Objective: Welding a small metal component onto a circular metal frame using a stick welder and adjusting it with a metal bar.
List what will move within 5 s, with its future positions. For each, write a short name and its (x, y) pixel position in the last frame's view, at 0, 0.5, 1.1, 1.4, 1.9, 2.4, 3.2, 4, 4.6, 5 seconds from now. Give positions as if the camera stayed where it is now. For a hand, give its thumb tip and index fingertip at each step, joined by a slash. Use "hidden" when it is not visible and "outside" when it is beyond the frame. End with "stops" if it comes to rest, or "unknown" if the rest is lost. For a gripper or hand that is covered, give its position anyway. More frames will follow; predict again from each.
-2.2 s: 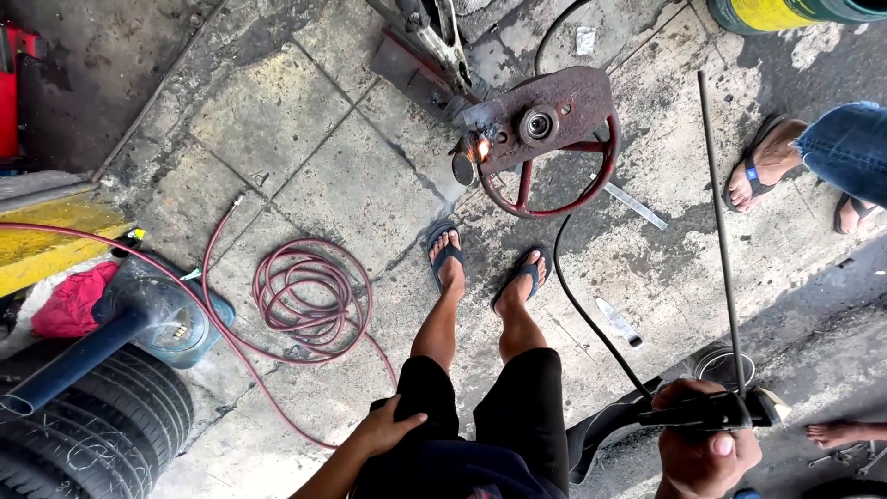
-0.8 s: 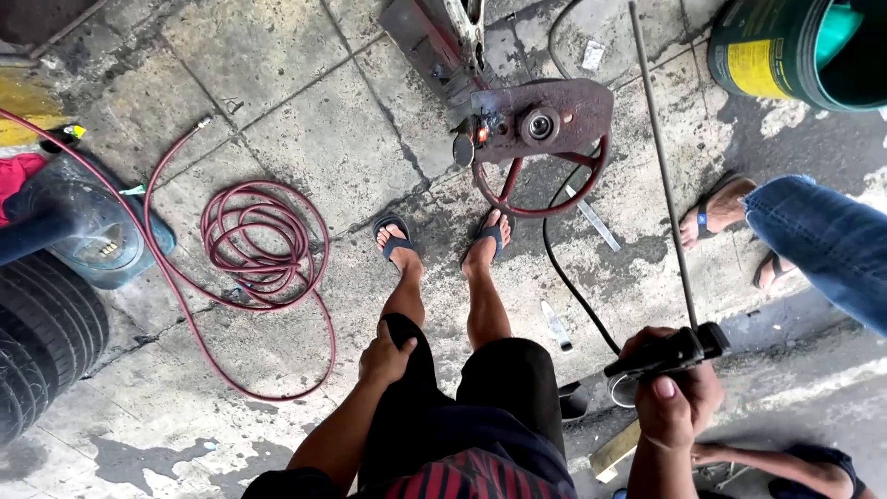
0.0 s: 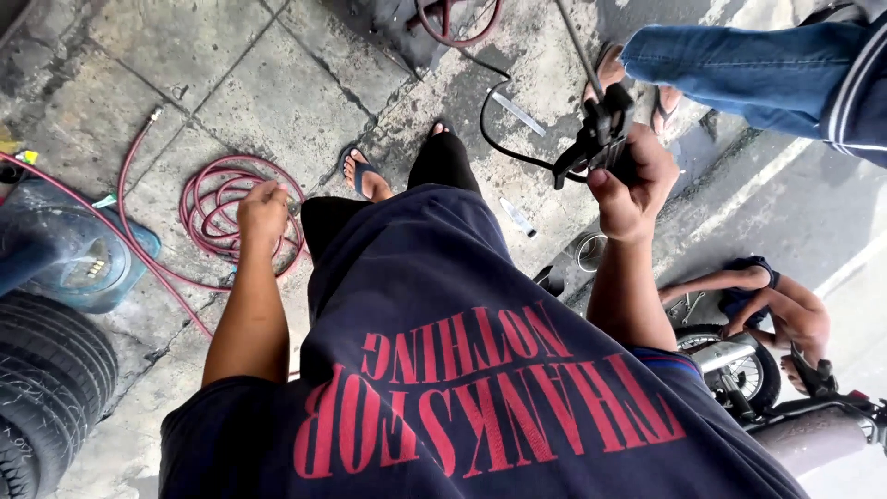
black welding electrode holder with rod: (597, 134) outside outside (680, 46) (563, 175) (525, 77) (465, 53) (492, 40) stops
long flat metal bar: (518, 114) (518, 114) (518, 114) (518, 114) (518, 114) (518, 114) (518, 114) (518, 114) (515, 115) (513, 178)
left hand: (286, 189)/(277, 186) (301, 190)/(291, 191) (306, 135)/(297, 139) (249, 149)/(245, 150) outside (269, 149)/(256, 145) (115, 172)/(109, 175) (326, 182)/(311, 143) (382, 151)/(376, 121) (357, 108)/(340, 89)
right hand: (587, 174)/(593, 141) (615, 59)/(625, 40) (599, 30)/outside (632, 109)/(625, 91) (554, 206)/(549, 189) (496, 96)/(505, 98) (427, 56)/(457, 63) (454, 212)/(453, 219) (520, 125)/(523, 118) (496, 184)/(497, 188)

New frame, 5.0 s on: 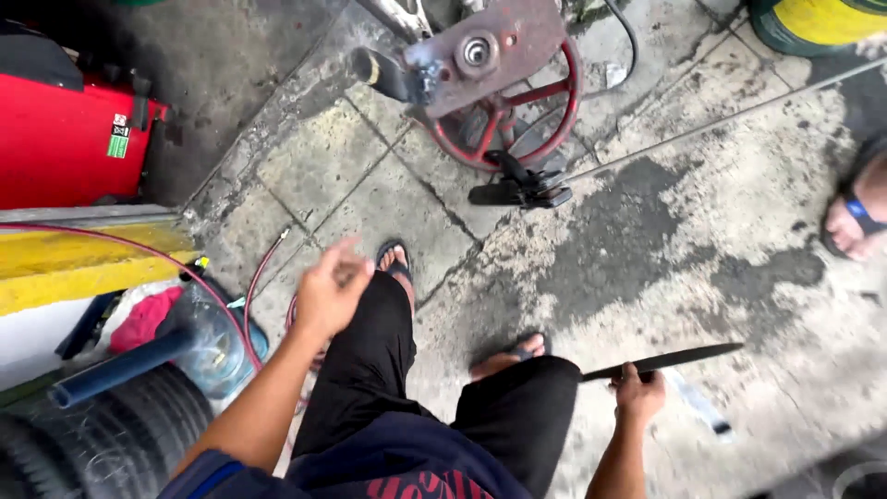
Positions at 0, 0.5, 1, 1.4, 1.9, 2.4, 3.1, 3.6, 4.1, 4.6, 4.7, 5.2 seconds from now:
long flat metal bar: (660, 362) (452, 433) (302, 46) outside (324, 2) (324, 16) outside outside outside outside outside outside
left hand: (369, 265)/(358, 240) (378, 118)/(355, 51) (381, 99)/(363, 44) (375, 100)/(363, 32) (379, 98)/(364, 47) (379, 100)/(361, 42) (377, 96)/(362, 41) (379, 91)/(362, 37) (384, 92)/(365, 38) (381, 97)/(362, 42) stops
right hand: (630, 364)/(632, 370) (494, 350)/(519, 323) (398, 114)/(429, 99) (403, 87)/(424, 68) (416, 92)/(447, 82) (408, 91)/(438, 74) (407, 41)/(436, 28) outside/(401, 1) outside (408, 14)/(428, 7) (430, 12)/(442, 4) (430, 24)/(440, 13)

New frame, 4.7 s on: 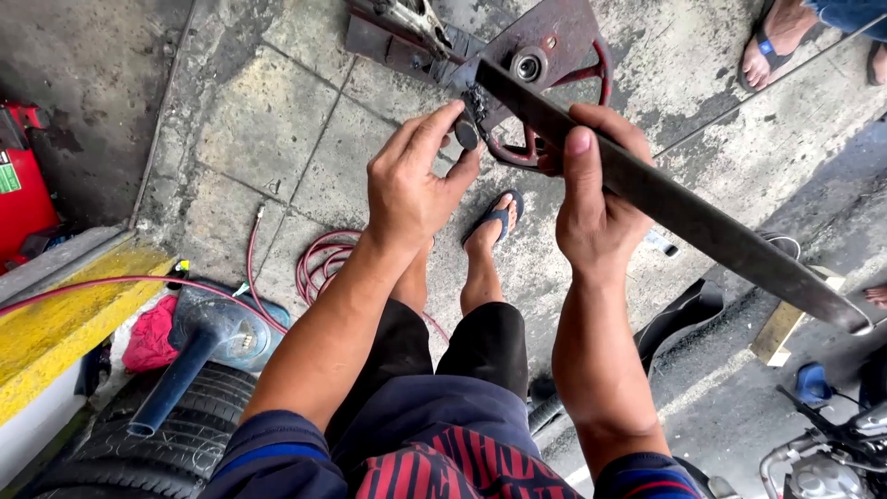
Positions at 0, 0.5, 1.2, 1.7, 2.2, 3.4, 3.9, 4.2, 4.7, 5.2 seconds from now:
long flat metal bar: (665, 200) (657, 183) (646, 187) (655, 186) (653, 178) (580, 234) (601, 233) (634, 227) (630, 215) (607, 292)
right hand: (582, 132)/(575, 108) (566, 124)/(564, 106) (570, 135)/(567, 112) (603, 135)/(599, 110) (588, 131)/(585, 112) (534, 198)/(535, 170) (547, 189)/(544, 165) (567, 173)/(566, 146) (565, 158)/(563, 132) (542, 284)/(533, 285)

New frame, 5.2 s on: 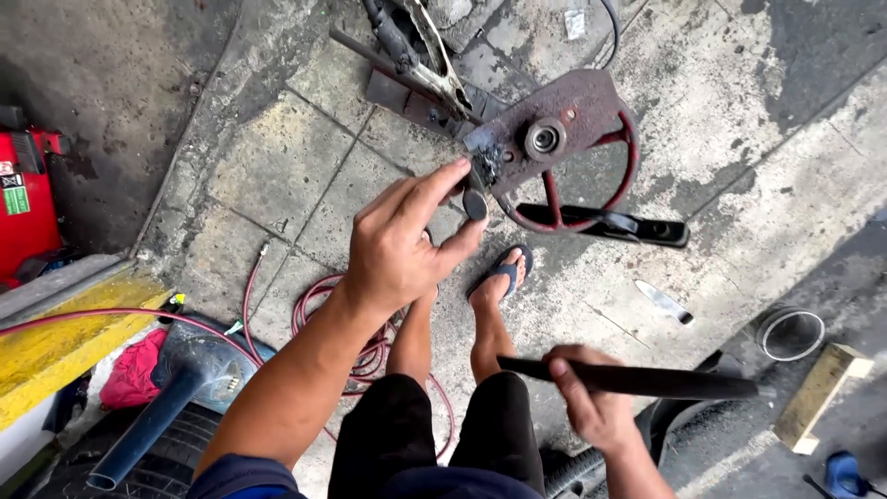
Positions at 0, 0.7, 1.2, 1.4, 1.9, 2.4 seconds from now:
long flat metal bar: (631, 380) (690, 355) (698, 290) (705, 286) (741, 341) (561, 322)
left hand: (484, 217)/(459, 166) (477, 208)/(467, 163) (476, 203)/(468, 162) (476, 204)/(470, 159) (477, 202)/(469, 154) (427, 406)/(400, 377)
right hand: (556, 363)/(545, 362) (599, 334)/(590, 321) (640, 239)/(637, 220) (620, 221)/(615, 203) (649, 279)/(639, 263) (564, 339)/(565, 333)

